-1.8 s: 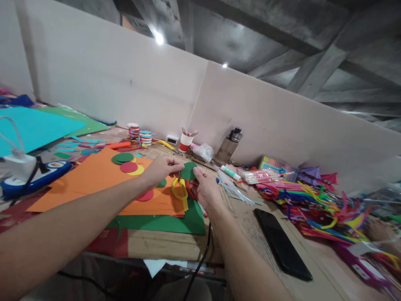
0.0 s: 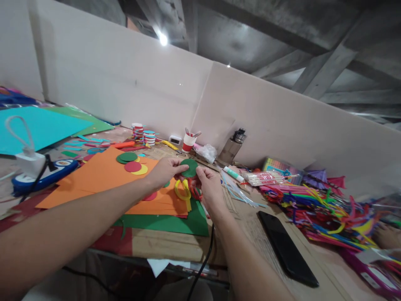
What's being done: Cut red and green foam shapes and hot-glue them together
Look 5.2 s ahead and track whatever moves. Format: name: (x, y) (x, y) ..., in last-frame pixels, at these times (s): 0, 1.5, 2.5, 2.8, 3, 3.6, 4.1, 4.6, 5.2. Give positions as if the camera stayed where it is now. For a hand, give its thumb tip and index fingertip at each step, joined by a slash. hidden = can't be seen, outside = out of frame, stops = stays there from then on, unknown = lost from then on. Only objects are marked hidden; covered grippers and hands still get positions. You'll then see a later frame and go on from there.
large green foam circle: (189, 168) (164, 139) (189, 157) hidden hidden hidden hidden hidden hidden
red foam circle: (150, 196) (148, 194) (185, 163) (184, 159) (186, 162) (188, 164) (188, 165) (173, 154) (173, 151)
scissors with yellow and red handles: (186, 187) (186, 187) (186, 187) (186, 187) (186, 187) (186, 187) (186, 187) (185, 182) (190, 175)
left hand: (193, 167)/(189, 172) (164, 136)/(162, 135) (187, 157)/(190, 160) (187, 158)/(189, 158) (188, 160)/(190, 160) (190, 164)/(191, 166) (191, 163)/(191, 163) (178, 151)/(176, 151) (178, 149)/(177, 148)
right hand: (195, 167)/(194, 174) (143, 203)/(145, 190) (189, 165)/(195, 165) unknown

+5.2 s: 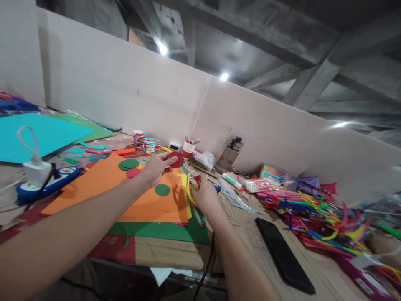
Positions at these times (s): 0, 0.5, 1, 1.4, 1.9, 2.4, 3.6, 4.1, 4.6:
red foam circle: (175, 160) (174, 157) (174, 157) (174, 156) (172, 156) (171, 158) (188, 173) (182, 165) (185, 169)
scissors with yellow and red handles: (190, 182) (195, 174) (192, 174) (192, 175) (192, 174) (193, 174) (210, 174) (208, 172) (206, 174)
left hand: (179, 157)/(178, 156) (181, 154)/(179, 153) (181, 154)/(179, 153) (179, 154)/(179, 153) (176, 154)/(177, 153) (177, 156)/(178, 155) (192, 170)/(190, 170) (185, 162)/(183, 161) (187, 166)/(184, 165)
right hand: (195, 188)/(197, 178) (190, 181)/(189, 173) (184, 177)/(186, 181) (186, 176)/(186, 182) (185, 178)/(187, 184) (187, 177)/(188, 180) (195, 173)/(207, 169) (195, 173)/(202, 168) (190, 176)/(200, 167)

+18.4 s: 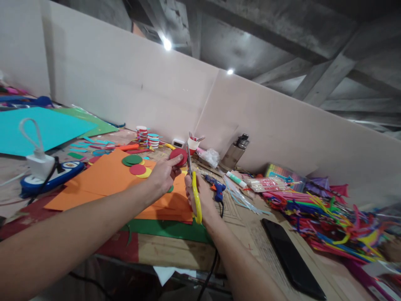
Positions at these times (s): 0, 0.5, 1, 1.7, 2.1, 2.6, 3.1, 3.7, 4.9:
red foam circle: (179, 158) (179, 158) (178, 159) (178, 158) (178, 158) (178, 159) (178, 158) (190, 178) (179, 156)
scissors with yellow and red handles: hidden (193, 174) (193, 175) (193, 174) (193, 175) (193, 174) (193, 174) (210, 170) (196, 174)
left hand: (183, 156)/(181, 155) (184, 156)/(181, 156) (184, 156)/(180, 155) (184, 156)/(181, 156) (184, 156)/(180, 156) (185, 157)/(181, 156) (187, 157)/(181, 156) (193, 183)/(190, 184) (185, 151)/(183, 152)

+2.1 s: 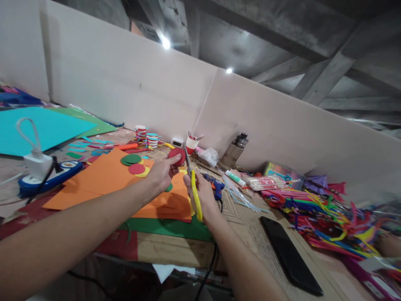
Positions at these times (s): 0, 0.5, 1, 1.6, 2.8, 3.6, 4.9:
red foam circle: (177, 157) (177, 158) (177, 157) (189, 177) (178, 155) stops
scissors with yellow and red handles: (192, 174) (192, 173) (192, 173) (209, 169) (195, 173) stops
left hand: (183, 155)/(179, 155) (184, 156)/(180, 155) (186, 156)/(180, 155) (193, 181)/(189, 183) (184, 150)/(182, 150) stops
right hand: (183, 177)/(186, 183) (185, 177)/(187, 181) (185, 178)/(188, 183) (194, 174)/(204, 165) (186, 176)/(191, 181) (186, 176)/(190, 181) (184, 179)/(192, 185)

